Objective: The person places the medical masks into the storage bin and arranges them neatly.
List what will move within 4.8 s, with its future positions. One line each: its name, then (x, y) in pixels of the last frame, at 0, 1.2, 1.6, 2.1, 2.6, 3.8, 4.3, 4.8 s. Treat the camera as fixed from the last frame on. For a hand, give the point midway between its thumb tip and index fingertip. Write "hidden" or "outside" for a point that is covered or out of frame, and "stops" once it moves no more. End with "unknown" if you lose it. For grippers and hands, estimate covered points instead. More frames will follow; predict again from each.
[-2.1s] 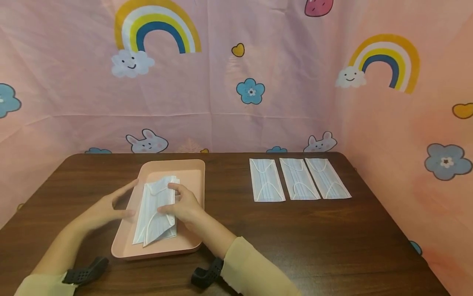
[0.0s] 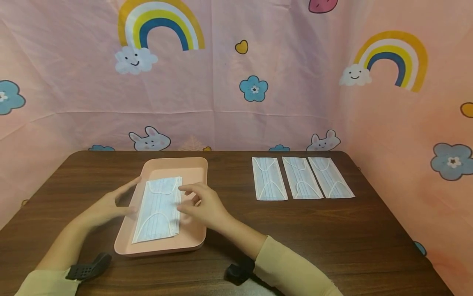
right hand: (171, 198) (234, 187) (256, 183) (285, 173) (306, 169) (334, 174) (331, 174) (329, 175)

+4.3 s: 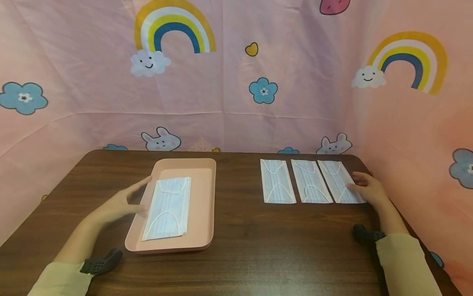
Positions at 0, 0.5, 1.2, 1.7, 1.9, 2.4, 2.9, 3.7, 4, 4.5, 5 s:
light blue medical mask: (341, 182) (341, 181) (342, 182) (348, 177) (349, 173) (345, 164) (330, 162) (293, 165) (277, 168) (243, 176) (214, 184)
right hand: (342, 178) (339, 179) (341, 179) (348, 174) (349, 171) (345, 162) (329, 160) (294, 165) (277, 167) (242, 175) (213, 181)

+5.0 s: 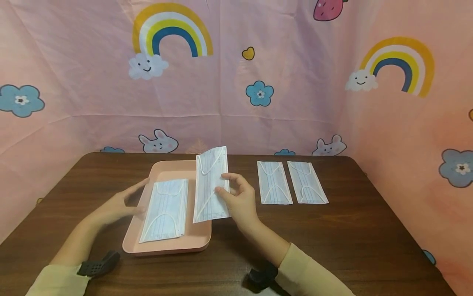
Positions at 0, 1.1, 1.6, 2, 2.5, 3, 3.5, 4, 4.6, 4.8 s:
light blue medical mask: (212, 184) (172, 195) (165, 203) (163, 206) stops
right hand: (211, 182) (170, 188) (163, 194) (164, 200) (166, 207) (167, 210) (167, 201) (177, 203) (207, 197) (216, 194)

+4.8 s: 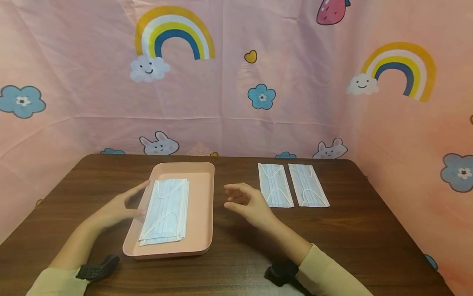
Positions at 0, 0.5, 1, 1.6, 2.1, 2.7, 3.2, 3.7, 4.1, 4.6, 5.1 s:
light blue medical mask: (309, 185) (309, 185) (309, 185) (309, 185) (309, 185) (309, 185) (308, 185) (309, 184) (311, 184) (314, 182) (314, 173)
right hand: (218, 196) (246, 180) (269, 170) (295, 168) (307, 173) (306, 181) (307, 182) (308, 183) (310, 182) (313, 179) (315, 172)

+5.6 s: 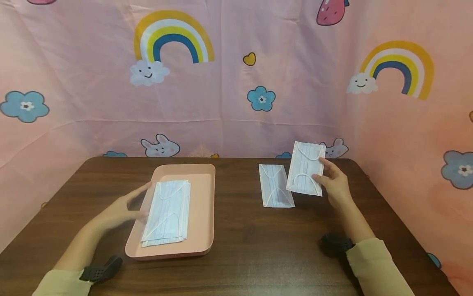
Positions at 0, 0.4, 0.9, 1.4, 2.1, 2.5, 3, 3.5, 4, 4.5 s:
light blue medical mask: (306, 169) (291, 170) (264, 181) (239, 188) (209, 194) (196, 193) (178, 198) (167, 207) (165, 212) (164, 213)
right hand: (308, 167) (293, 169) (267, 178) (241, 184) (212, 186) (197, 185) (178, 189) (167, 195) (166, 204) (168, 207)

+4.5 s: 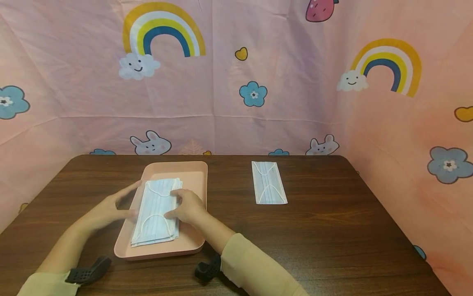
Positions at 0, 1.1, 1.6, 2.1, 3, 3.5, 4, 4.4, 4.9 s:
right hand: (161, 204) (157, 203) (162, 204) (184, 201) (236, 185) (255, 174) (268, 174) (271, 177) (270, 179)

